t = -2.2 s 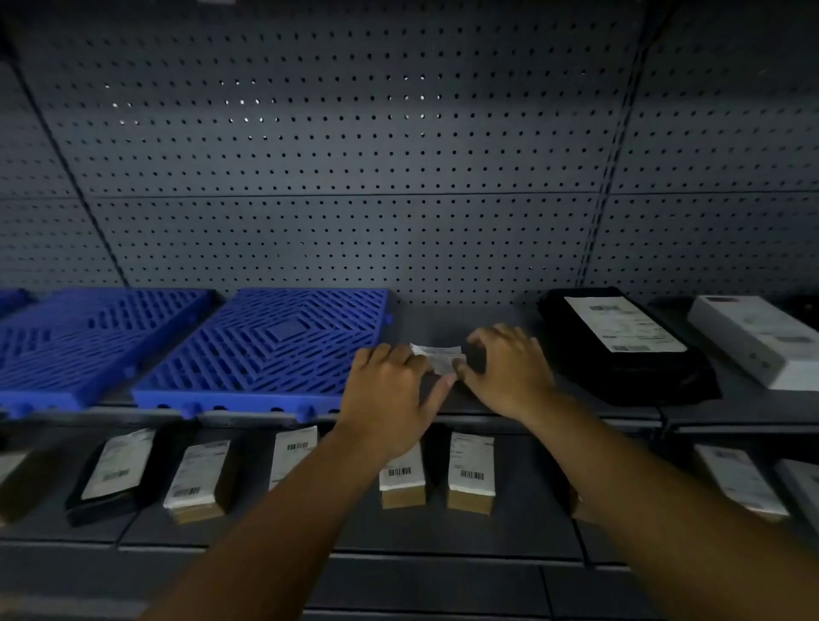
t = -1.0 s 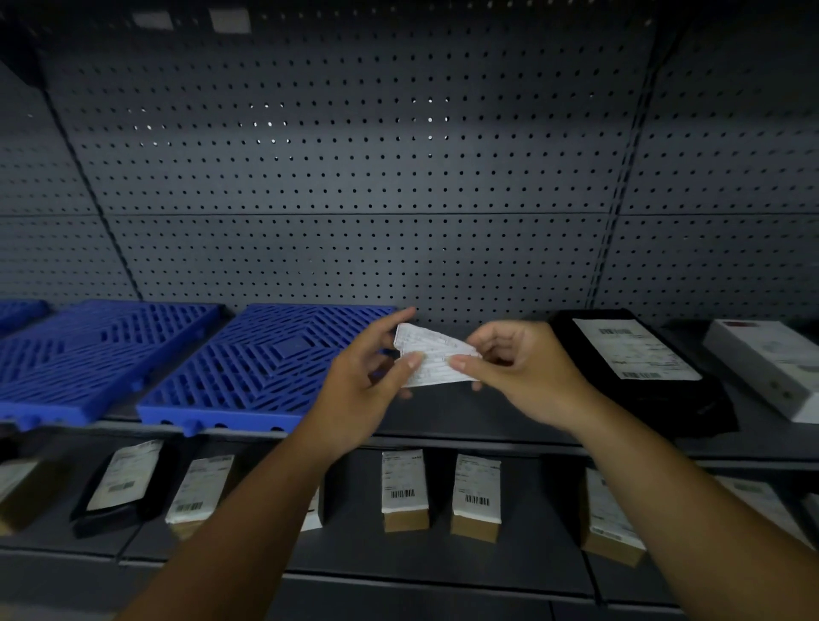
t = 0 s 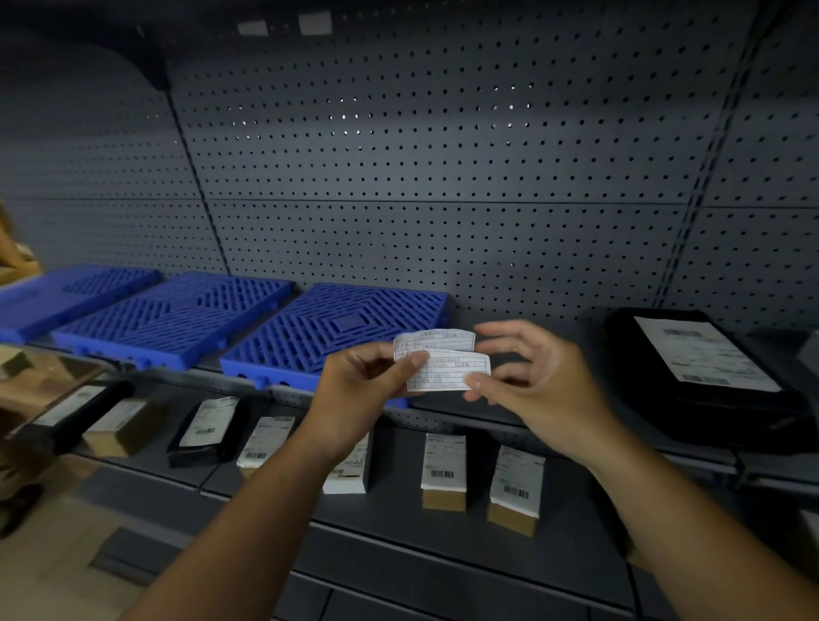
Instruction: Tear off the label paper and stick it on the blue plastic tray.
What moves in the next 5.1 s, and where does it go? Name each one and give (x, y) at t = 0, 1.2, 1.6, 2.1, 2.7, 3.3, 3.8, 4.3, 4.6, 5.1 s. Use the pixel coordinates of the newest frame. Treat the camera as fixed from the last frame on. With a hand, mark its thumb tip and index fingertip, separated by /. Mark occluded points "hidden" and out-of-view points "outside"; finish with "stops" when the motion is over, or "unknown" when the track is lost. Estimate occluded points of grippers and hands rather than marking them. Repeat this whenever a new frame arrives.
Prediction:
white paper label: (450, 373) (320, 352) stops
white paper label: (438, 352) (273, 319) (266, 314) (174, 309) (127, 330) (62, 318) stops
white paper label: (434, 341) (251, 297) (244, 289) (163, 288) (38, 271) (6, 274) outside outside outside hidden
left hand: (416, 360)/(423, 358) (239, 309)/(255, 315) (229, 299)/(247, 308) (142, 296)/(161, 306) (31, 273)/(46, 282) outside/(20, 286) outside outside outside outside/(9, 263)
right hand: (469, 382)/(476, 332) (352, 355)/(345, 356) (325, 322)/(327, 311) (166, 306)/(162, 299) (131, 323)/(136, 314) (21, 267)/(16, 272) outside outside outside (13, 295)/(44, 278)

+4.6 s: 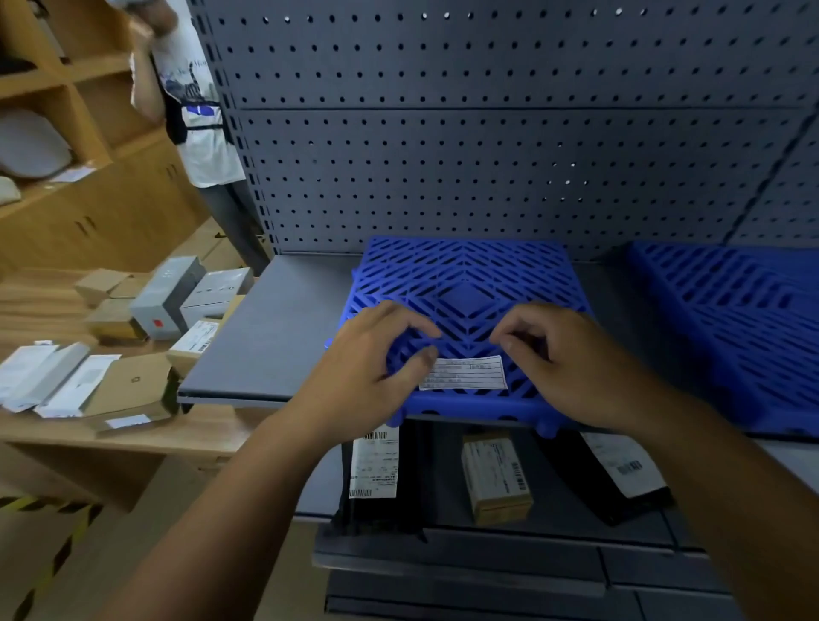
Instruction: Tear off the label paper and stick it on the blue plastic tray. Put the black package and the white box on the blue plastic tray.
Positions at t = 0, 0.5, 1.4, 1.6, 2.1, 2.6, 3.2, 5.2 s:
left hand: (434, 350)/(437, 333) (619, 306)/(590, 266) outside outside outside outside outside outside
right hand: (502, 339)/(492, 344) (641, 339)/(659, 292) outside outside outside outside outside outside

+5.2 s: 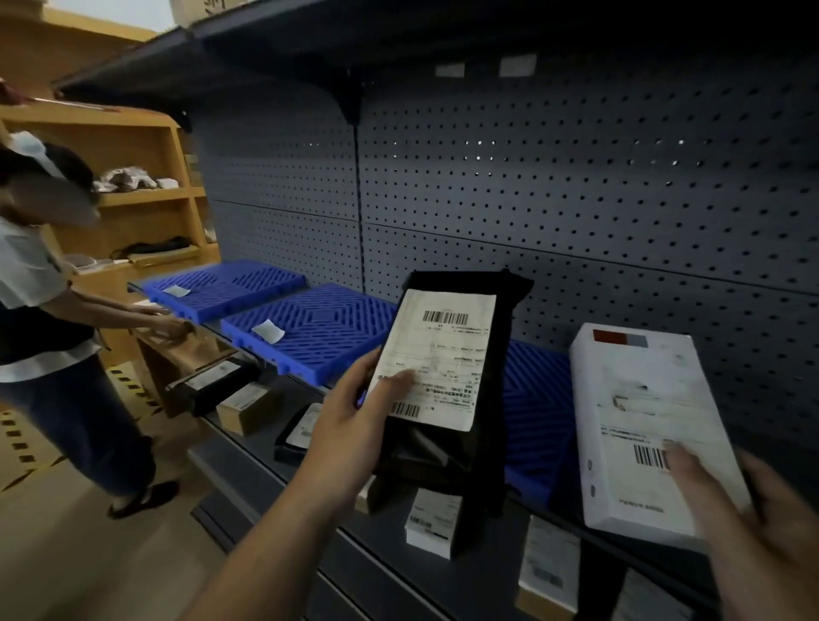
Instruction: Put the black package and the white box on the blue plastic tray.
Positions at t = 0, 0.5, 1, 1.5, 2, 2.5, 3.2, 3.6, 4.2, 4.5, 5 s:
large black package with label: (442, 378) (424, 322) (427, 311) (441, 314) (448, 335) stops
white box with red mark: (653, 429) (590, 348) (560, 346) (584, 347) (594, 355) (592, 355) (576, 358) (470, 335) (373, 314) (358, 319) (365, 321)
left hand: (404, 375)/(405, 347) (387, 313)/(397, 295) (399, 305)/(409, 294) (417, 302)/(426, 292) (428, 318)/(431, 312) (427, 314)/(430, 312) (448, 375)/(462, 362) (364, 321)/(374, 317) (242, 274)/(254, 273) (234, 269)/(247, 272) (233, 271)/(245, 274)
right hand: (682, 464)/(682, 438) (592, 348)/(609, 345) (547, 342)/(573, 340) (574, 340)/(596, 341) (588, 354)/(598, 352) (580, 351)/(602, 346) (564, 346)/(589, 342) unknown

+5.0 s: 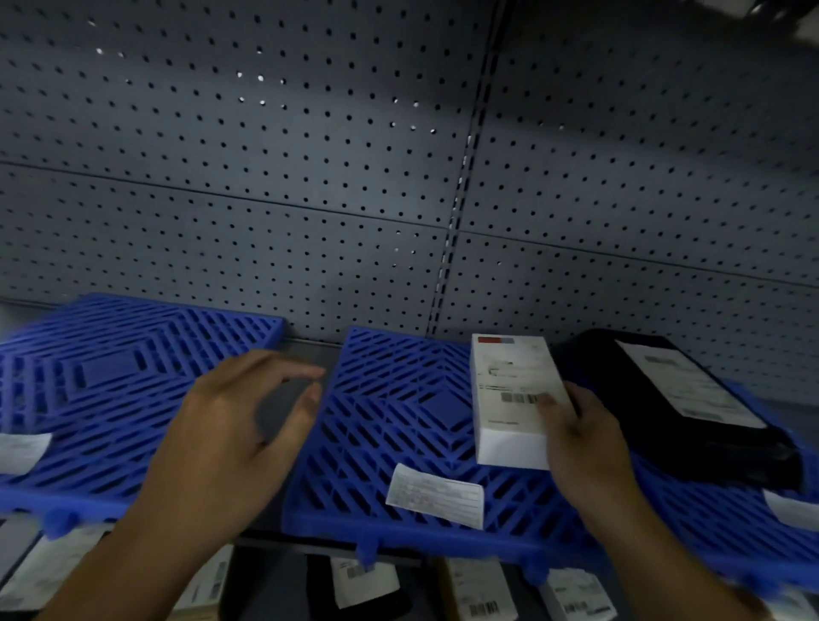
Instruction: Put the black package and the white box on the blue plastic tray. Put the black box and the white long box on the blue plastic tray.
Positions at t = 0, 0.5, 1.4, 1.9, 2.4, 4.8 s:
left hand: (319, 391)/(322, 381) (330, 385)/(331, 374) (425, 416)/(424, 391) (665, 473)/(654, 436) outside outside
right hand: (544, 394)/(549, 378) (478, 415)/(545, 354) (545, 459)/(582, 412) (735, 524)/(738, 478) outside outside

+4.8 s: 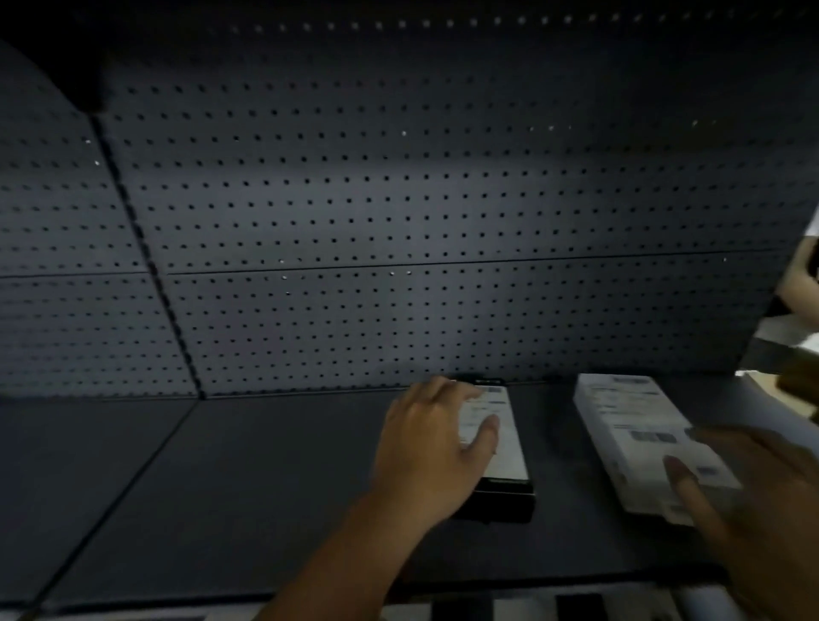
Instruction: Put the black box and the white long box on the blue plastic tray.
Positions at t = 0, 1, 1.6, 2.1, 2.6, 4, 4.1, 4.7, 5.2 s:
black box with label: (493, 446) (487, 424) (313, 422) outside outside outside outside outside outside
long white box with hang tab: (646, 438) (650, 422) (490, 414) (22, 516) outside outside outside outside outside
left hand: (500, 415)/(484, 385) (524, 458)/(458, 406) (295, 457)/(269, 416) outside outside outside outside outside outside
right hand: (676, 481)/(694, 451) (621, 471)/(669, 427) (513, 432)/(523, 401) outside outside outside outside outside outside

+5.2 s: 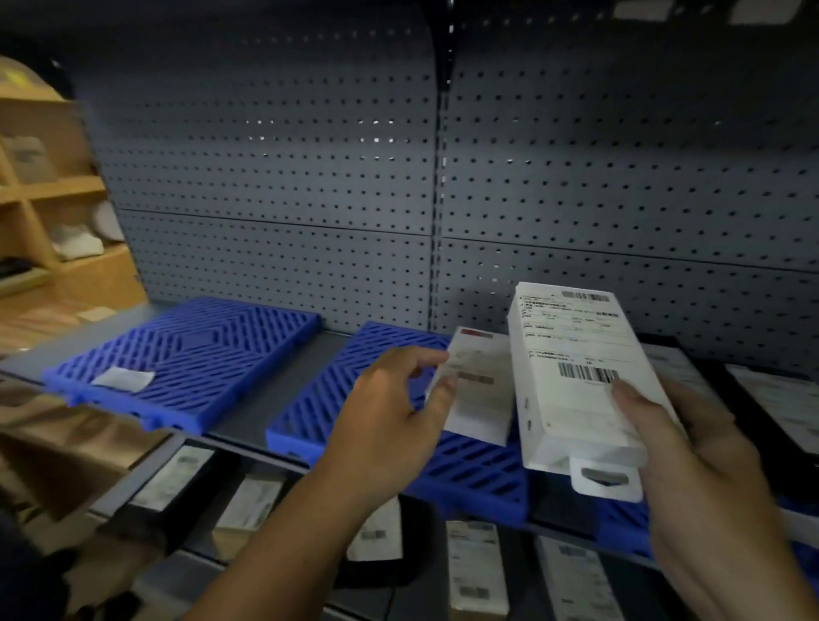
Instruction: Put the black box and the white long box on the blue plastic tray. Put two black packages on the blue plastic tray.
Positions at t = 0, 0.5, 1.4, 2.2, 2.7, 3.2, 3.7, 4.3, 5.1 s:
long white box with hang tab: (584, 378) (395, 334) (383, 360) stops
small black package with label: (377, 538) (377, 538) (377, 538) (377, 538) (377, 538) (377, 538) (377, 538) (377, 538) (365, 524)
left hand: (451, 377)/(448, 353) (328, 319)/(341, 300) (334, 349)/(348, 331) (311, 344)/(318, 330) (194, 374)/(212, 355) (7, 417)/(51, 398) (31, 468)/(58, 445) (170, 523)/(139, 486) (164, 510)/(147, 498)
right hand: (621, 389)/(618, 358) (409, 332)/(403, 321) (422, 373)/(483, 339) (400, 369)/(461, 343) (286, 411)/(337, 372) (78, 466)/(154, 429) (110, 522)/(174, 488) (327, 541)/(403, 520) (339, 539)/(377, 540)

